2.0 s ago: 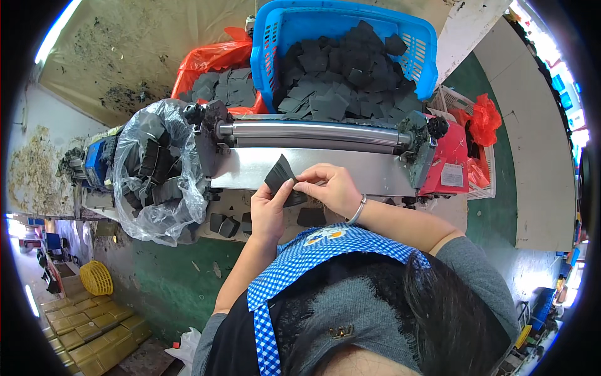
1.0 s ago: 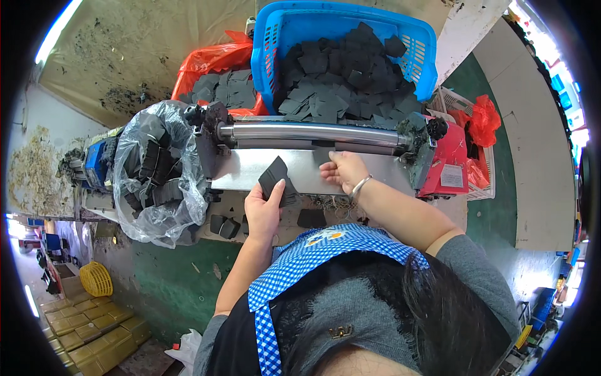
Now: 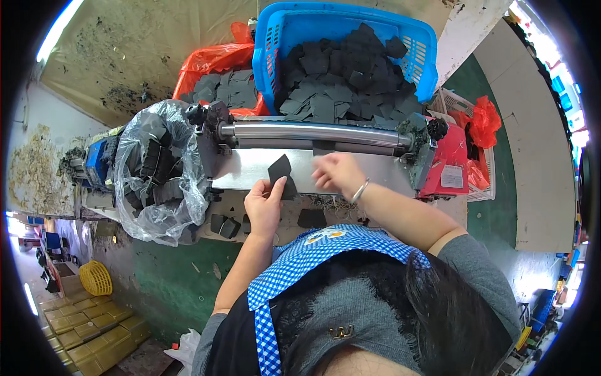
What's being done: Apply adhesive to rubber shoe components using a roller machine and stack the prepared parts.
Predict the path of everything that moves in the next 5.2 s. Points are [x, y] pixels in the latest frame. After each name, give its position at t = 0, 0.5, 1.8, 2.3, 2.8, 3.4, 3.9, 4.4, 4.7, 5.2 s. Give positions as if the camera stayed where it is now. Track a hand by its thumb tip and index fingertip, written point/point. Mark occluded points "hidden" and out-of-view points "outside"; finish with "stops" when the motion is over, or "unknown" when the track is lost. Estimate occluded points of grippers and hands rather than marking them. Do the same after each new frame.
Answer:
small stack of black rubber pieces: [312, 218] [312, 218] [318, 220] [308, 211] [287, 188] [288, 183] [274, 183] [286, 184] [280, 183] [282, 182]
black rubber piece: hidden hidden hidden hidden hidden [296, 173] [321, 153] hidden hidden hidden
left hand: [284, 180]/[283, 186] [288, 183]/[289, 188] [314, 227]/[305, 209] [300, 217]/[290, 201] [290, 191]/[291, 185] [290, 188]/[294, 185] [276, 183]/[278, 181] [289, 183]/[288, 185] [284, 184]/[286, 181] [287, 184]/[288, 186]
right hand: [315, 165]/[313, 171] [322, 157]/[318, 167] [335, 181]/[333, 187] [316, 226]/[311, 204] [302, 203]/[297, 186] [306, 187]/[302, 183] [323, 156]/[323, 163] [300, 190]/[298, 191] [314, 177]/[314, 185] [327, 158]/[323, 169]

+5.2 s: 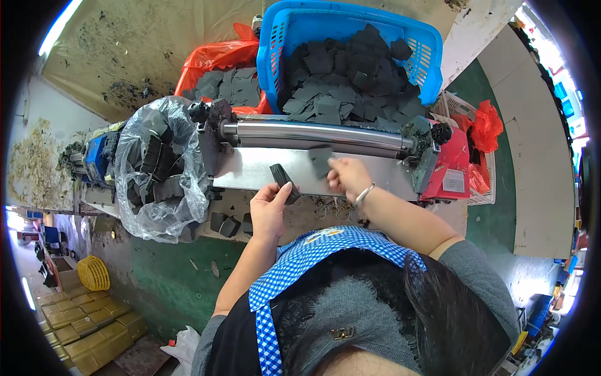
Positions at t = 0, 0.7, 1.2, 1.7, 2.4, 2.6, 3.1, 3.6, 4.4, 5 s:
small stack of black rubber pieces: [284, 182] [291, 181] [284, 184] [287, 184] [292, 177] [292, 178] [296, 179] [296, 179] hidden hidden
handful of loose black rubber pieces: hidden hidden hidden hidden hidden hidden hidden hidden [332, 97] [320, 75]
left hand: [289, 184]/[290, 186] [293, 185]/[295, 185] [290, 187]/[291, 188] [292, 186]/[292, 191] [294, 186]/[292, 185] [292, 185]/[293, 183] [295, 184]/[294, 186] [289, 180]/[290, 185] [265, 221]/[263, 223] [258, 248]/[257, 251]
right hand: [329, 159]/[325, 170] [305, 187]/[308, 184] [333, 154]/[328, 162] [324, 160]/[324, 166] [302, 195]/[303, 189] [303, 193]/[303, 190] [307, 183]/[306, 189] [325, 161]/[321, 168] [340, 107]/[332, 88] [336, 72]/[318, 57]

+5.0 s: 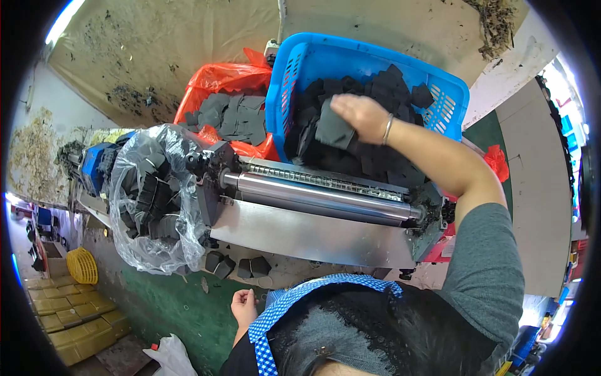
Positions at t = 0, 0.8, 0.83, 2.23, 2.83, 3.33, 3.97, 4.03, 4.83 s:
thick bundle of black rubber pieces: [254, 268] [254, 268] [254, 268] [261, 275] [257, 289] [280, 309] [301, 325] [304, 324] [319, 310]
handful of loose black rubber pieces: [335, 125] [356, 128] [353, 137] hidden hidden hidden hidden hidden hidden
left hand: [252, 289]/[251, 292] [251, 266]/[237, 262] [251, 267]/[236, 261] [260, 270]/[261, 268] [248, 283]/[257, 271] [286, 305]/[280, 275] [307, 311]/[300, 287] [307, 311]/[301, 289] [302, 297]/[297, 288]
right hand: [353, 122]/[336, 105] [381, 133]/[365, 106] [377, 146]/[361, 121] [295, 282]/[291, 260] [271, 294]/[269, 265] [291, 310]/[297, 278] [314, 314]/[319, 304] [316, 315]/[321, 303] [329, 301]/[336, 277]

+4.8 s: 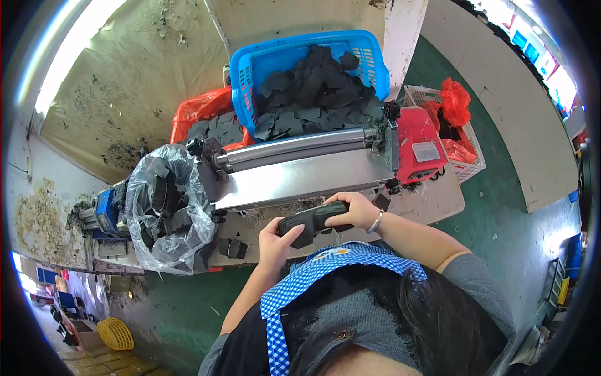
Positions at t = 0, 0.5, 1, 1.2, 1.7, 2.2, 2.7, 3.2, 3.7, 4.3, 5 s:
thick bundle of black rubber pieces: [316, 221] [308, 206] [305, 219] [300, 204] [292, 210] [338, 205] [308, 180] [278, 194] stops
half bundle of black rubber pieces: hidden hidden hidden [264, 217] [265, 229] [312, 230] stops
left hand: [302, 227]/[296, 223] [282, 215]/[285, 205] [279, 234]/[278, 222] [252, 222]/[257, 208] [257, 226]/[271, 218] [309, 227]/[306, 224] [299, 195]/[306, 185] [285, 187]/[285, 180] [280, 189]/[279, 181] stops
right hand: [329, 224]/[328, 205] [323, 201]/[317, 187] [317, 207]/[308, 204] [298, 202]/[296, 203] [304, 202]/[286, 205] [340, 199]/[336, 199] [310, 196]/[314, 166] [296, 191]/[296, 183] [313, 161]/[313, 170] [303, 174]/[305, 183] [301, 176]/[303, 184]

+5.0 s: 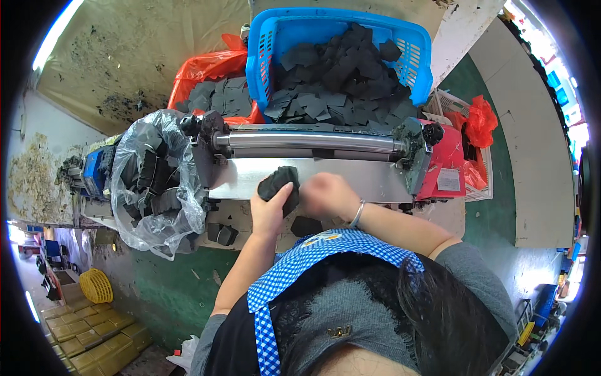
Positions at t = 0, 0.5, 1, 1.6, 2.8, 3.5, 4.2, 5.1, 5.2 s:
black rubber piece: hidden hidden [303, 177] [326, 153] hidden hidden hidden hidden hidden
right hand: [312, 180]/[313, 186] [312, 181]/[313, 185] [313, 179]/[313, 186] [311, 179]/[315, 183] [307, 184]/[310, 187] [305, 192]/[305, 195] [327, 165]/[325, 175] [334, 160]/[329, 171] [323, 167]/[321, 178]

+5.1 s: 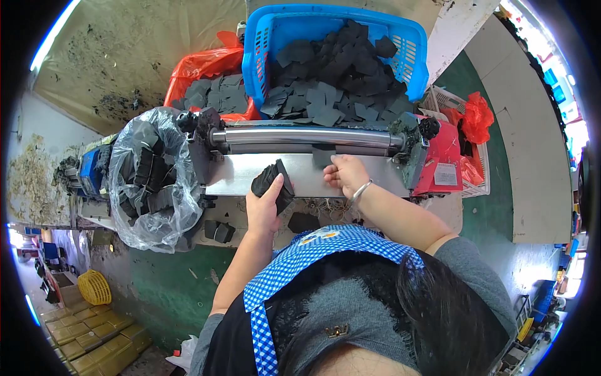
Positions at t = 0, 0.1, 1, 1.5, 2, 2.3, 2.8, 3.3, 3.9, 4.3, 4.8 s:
thick bundle of black rubber pieces: [272, 184] [276, 184] [280, 186] [275, 189] [274, 192] [273, 191] [271, 191] [273, 191] [280, 194] [275, 189] [273, 191]
left hand: [283, 177]/[282, 173] [284, 177]/[282, 172] [289, 181]/[292, 176] [282, 188]/[278, 181] [280, 187]/[279, 184] [286, 190]/[281, 186] [282, 192]/[278, 185] [278, 188]/[276, 183] [291, 197]/[287, 187] [283, 189]/[277, 181] [282, 193]/[277, 184]
right hand: [329, 155]/[325, 167] [318, 163]/[316, 174] [299, 190]/[303, 187] [309, 180]/[309, 175] [295, 197]/[294, 189] [296, 197]/[294, 192] [297, 195]/[300, 195] [309, 179]/[304, 182] [304, 188]/[303, 185] [302, 188]/[305, 180] [296, 193]/[295, 187]

